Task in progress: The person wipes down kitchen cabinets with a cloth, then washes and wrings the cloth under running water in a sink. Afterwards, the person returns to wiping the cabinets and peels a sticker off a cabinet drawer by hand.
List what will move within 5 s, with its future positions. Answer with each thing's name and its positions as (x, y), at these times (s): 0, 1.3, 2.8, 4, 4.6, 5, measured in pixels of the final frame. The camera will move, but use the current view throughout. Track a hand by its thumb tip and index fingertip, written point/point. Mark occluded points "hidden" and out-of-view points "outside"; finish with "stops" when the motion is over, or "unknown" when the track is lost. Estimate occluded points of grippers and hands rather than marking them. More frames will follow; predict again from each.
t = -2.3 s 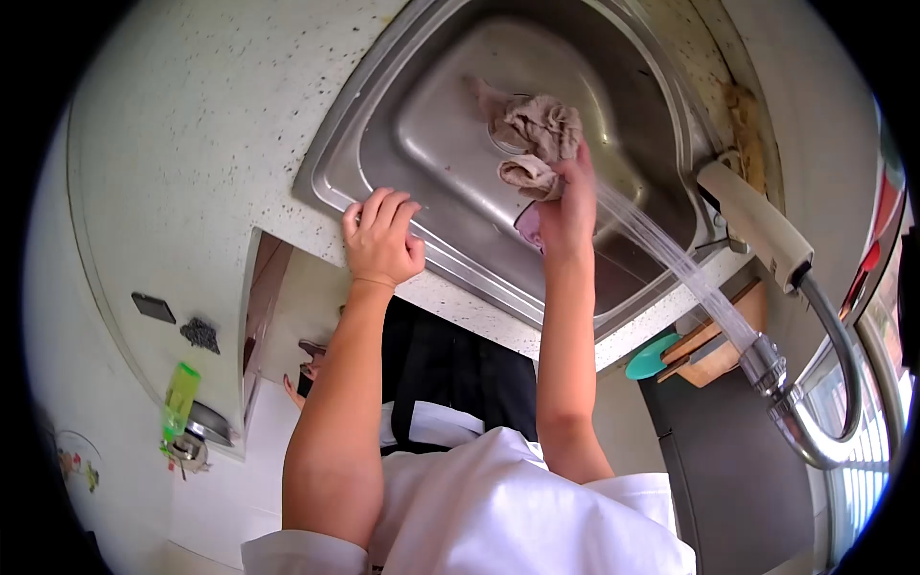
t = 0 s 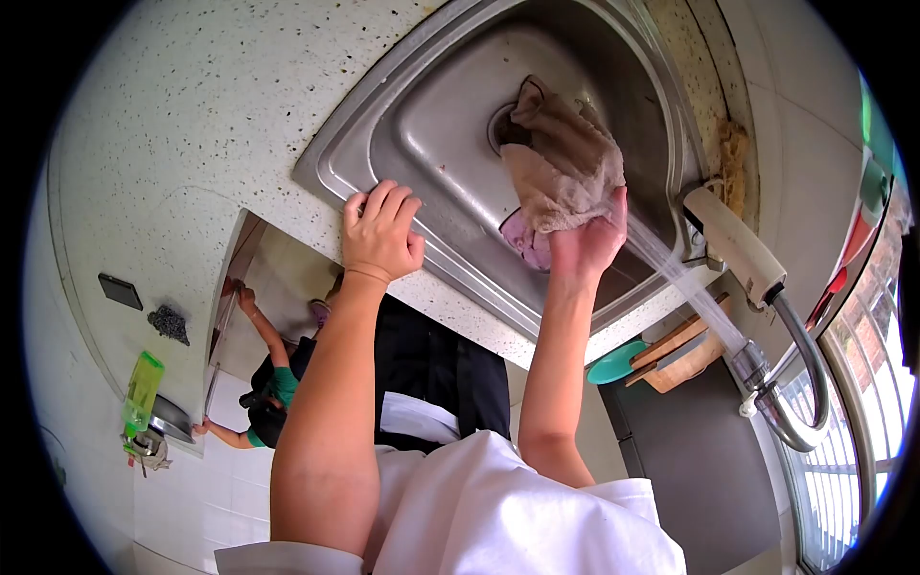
beige cleaning cloth: (563, 165) (558, 167) (571, 151) (602, 221) (540, 207) (542, 175)
left hand: (405, 228)/(415, 204) (404, 229)/(416, 204) (599, 211)/(602, 197) (580, 144)/(580, 155) (531, 187)/(538, 220) (528, 172)/(540, 160)
right hand: (626, 188)/(605, 150) (598, 183)/(592, 157) (622, 202)/(591, 170) (647, 277)/(651, 261) (556, 174)/(544, 152) (535, 196)/(590, 141)

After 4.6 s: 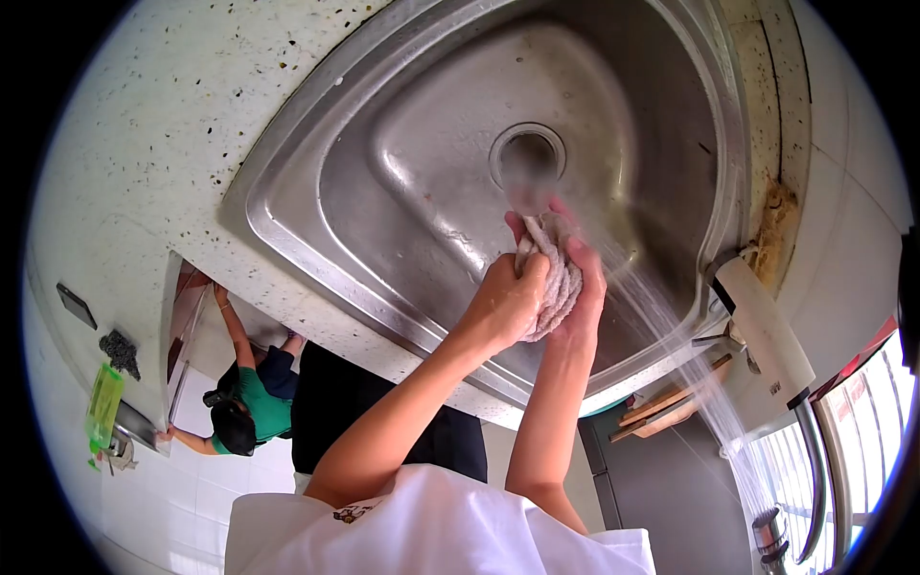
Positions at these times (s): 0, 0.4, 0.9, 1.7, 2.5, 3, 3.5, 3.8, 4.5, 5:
beige cleaning cloth: (551, 273) (562, 236) (568, 264) (570, 254) (566, 217) (563, 241) (569, 183) (570, 200) (548, 232) (558, 175)
left hand: (543, 246)/(545, 288) (543, 229)/(559, 211) (538, 213)/(561, 206) (525, 196)/(565, 234) (562, 205)/(549, 222) (525, 207)/(547, 194) (561, 202)/(570, 232) (507, 197)/(505, 236) (522, 160)/(506, 194) (428, 158)/(427, 123)
right hand: (579, 235)/(563, 196) (553, 272)/(632, 197) (637, 279)/(643, 211) (632, 236)/(602, 231) (626, 234)/(596, 207) (625, 281)/(645, 240) (592, 242)/(593, 234) (651, 260)/(648, 247) (604, 283)/(601, 278) (664, 264)/(660, 235)

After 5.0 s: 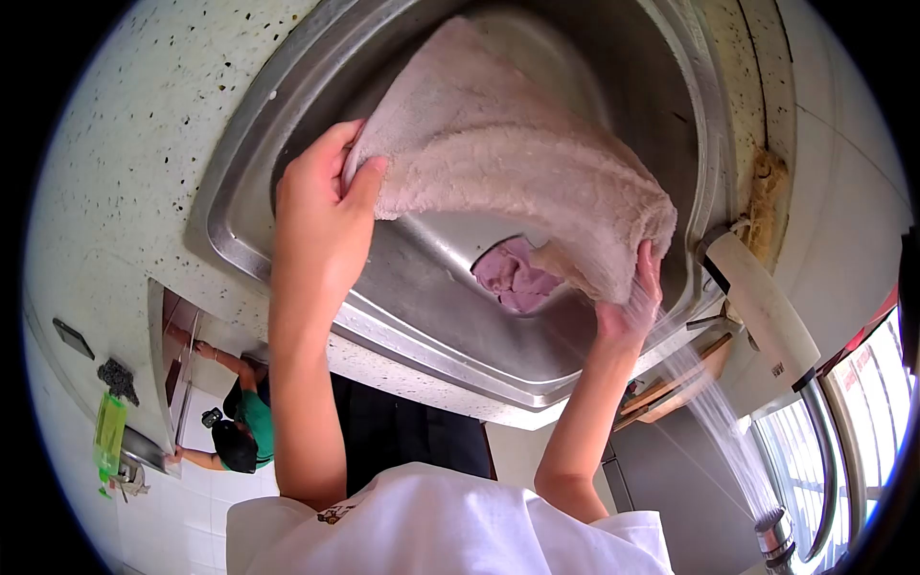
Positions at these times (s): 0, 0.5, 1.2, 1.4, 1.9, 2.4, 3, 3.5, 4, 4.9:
beige cleaning cloth: (520, 161) (515, 195) (490, 201) (490, 219) (476, 228) (548, 206) (566, 214) (561, 211) (562, 204) (574, 243)
left hand: (377, 159)/(375, 123) (352, 172)/(365, 133) (315, 209)/(315, 188) (305, 216)/(315, 198) (295, 248)/(320, 198) (532, 203)/(513, 188) (527, 240)/(524, 228) (507, 168)/(529, 173) (507, 177)/(503, 174) (592, 235)/(584, 210)
right hand: (648, 245)/(643, 215) (672, 265)/(660, 231) (655, 268)/(655, 255) (637, 272)/(636, 254) (650, 286)/(623, 254) (626, 227)/(595, 197) (632, 243)/(612, 198) (631, 253)/(603, 217) (652, 247)/(613, 188) (590, 205)/(568, 171)

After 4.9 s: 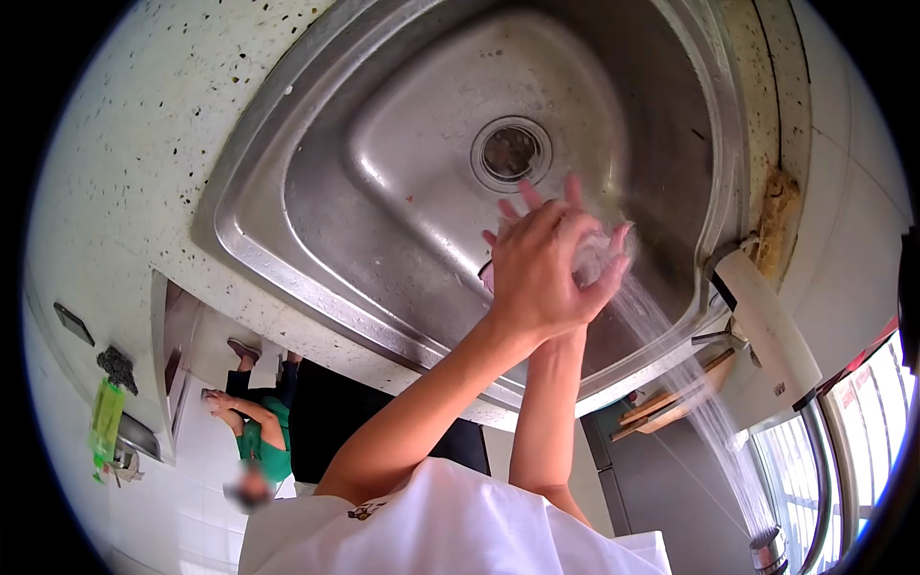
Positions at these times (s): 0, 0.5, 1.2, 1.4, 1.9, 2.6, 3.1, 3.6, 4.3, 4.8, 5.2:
beige cleaning cloth: (586, 254) (542, 229) (548, 201) (576, 191) (562, 223) (548, 236) (539, 232) (563, 246) (565, 236) (554, 209) (561, 212)
left hand: (606, 248)/(599, 222) (549, 206)/(539, 228) (479, 195)/(466, 187) (550, 212)/(559, 190) (548, 231)/(551, 214) (500, 203)/(506, 194) (481, 220)/(480, 178) (522, 208)/(501, 170) (510, 198)/(561, 190) (527, 199)/(528, 199) (513, 201)/(525, 173)
right hand: (605, 217)/(584, 181) (544, 223)/(520, 198) (616, 241)/(635, 231) (569, 288)/(595, 264) (610, 219)/(586, 181) (597, 249)/(574, 207) (622, 254)/(591, 205) (597, 254)/(548, 208) (627, 244)/(643, 213) (614, 213)/(601, 193) (642, 217)/(613, 185)

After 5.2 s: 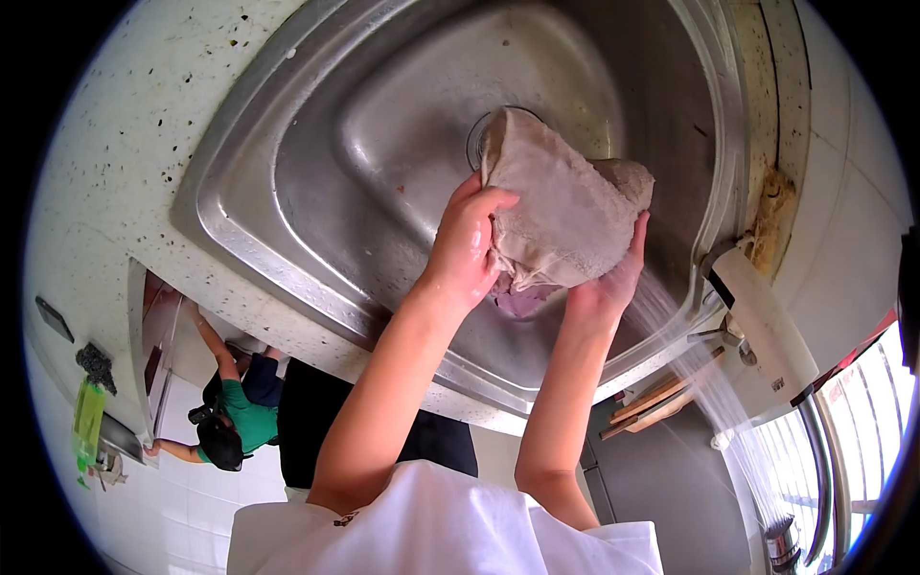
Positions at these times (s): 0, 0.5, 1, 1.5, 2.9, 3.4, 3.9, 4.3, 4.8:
beige cleaning cloth: (562, 204) (579, 170) (553, 216) (545, 236) (527, 352) (557, 355) (511, 368) (576, 344) (531, 265)
left hand: (517, 190)/(527, 162) (577, 197)/(569, 158) (542, 201)/(539, 188) (515, 161)/(530, 164) (527, 293)/(571, 306) (548, 413)/(561, 380) (490, 331)/(512, 317) (575, 312)/(588, 302) (480, 279)/(508, 244)
right hand: (642, 212)/(614, 180) (663, 217)/(612, 157) (601, 192)/(572, 179) (653, 318)/(645, 303) (534, 349)/(544, 302) (566, 329)/(585, 314) (490, 409)/(494, 406) (614, 400)/(583, 409) (564, 284)/(596, 247)

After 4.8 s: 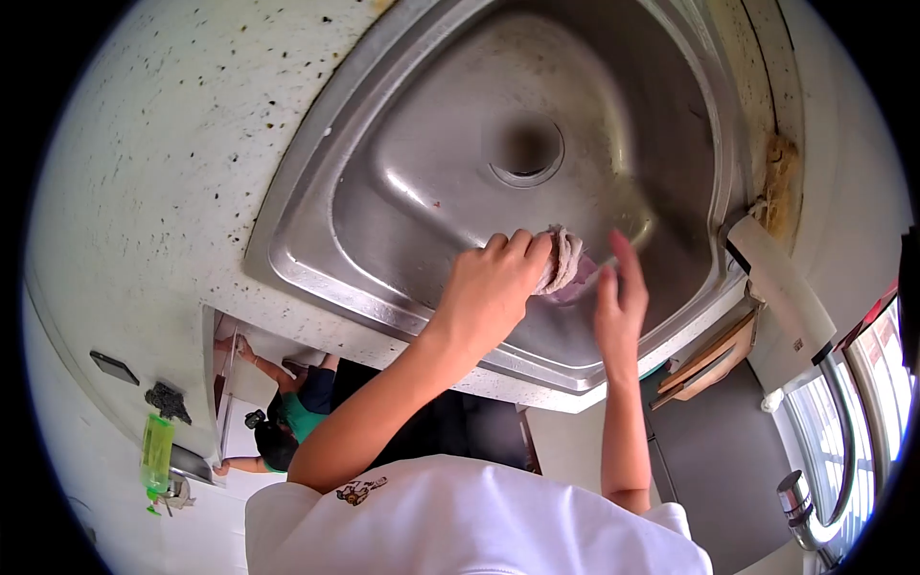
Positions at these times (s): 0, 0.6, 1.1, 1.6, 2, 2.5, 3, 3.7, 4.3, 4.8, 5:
beige cleaning cloth: (559, 260) (577, 423) outside (338, 512) outside outside (374, 554) (296, 366) (296, 381) (292, 418) (281, 412)
left hand: (517, 278)/(537, 245) (595, 485)/(600, 464) outside (373, 549)/(367, 546) outside outside (380, 558)/(367, 559) (345, 334)/(342, 330) (328, 325)/(324, 319) (293, 438)/(298, 432) (275, 427)/(278, 421)
right hand: (592, 272)/(617, 234) (629, 394)/(575, 380) (366, 556)/(351, 536) (320, 520)/(310, 505) outside outside (366, 557)/(364, 542) (288, 368)/(290, 357) (305, 384)/(298, 380) (282, 412)/(289, 415) (270, 408)/(273, 407)

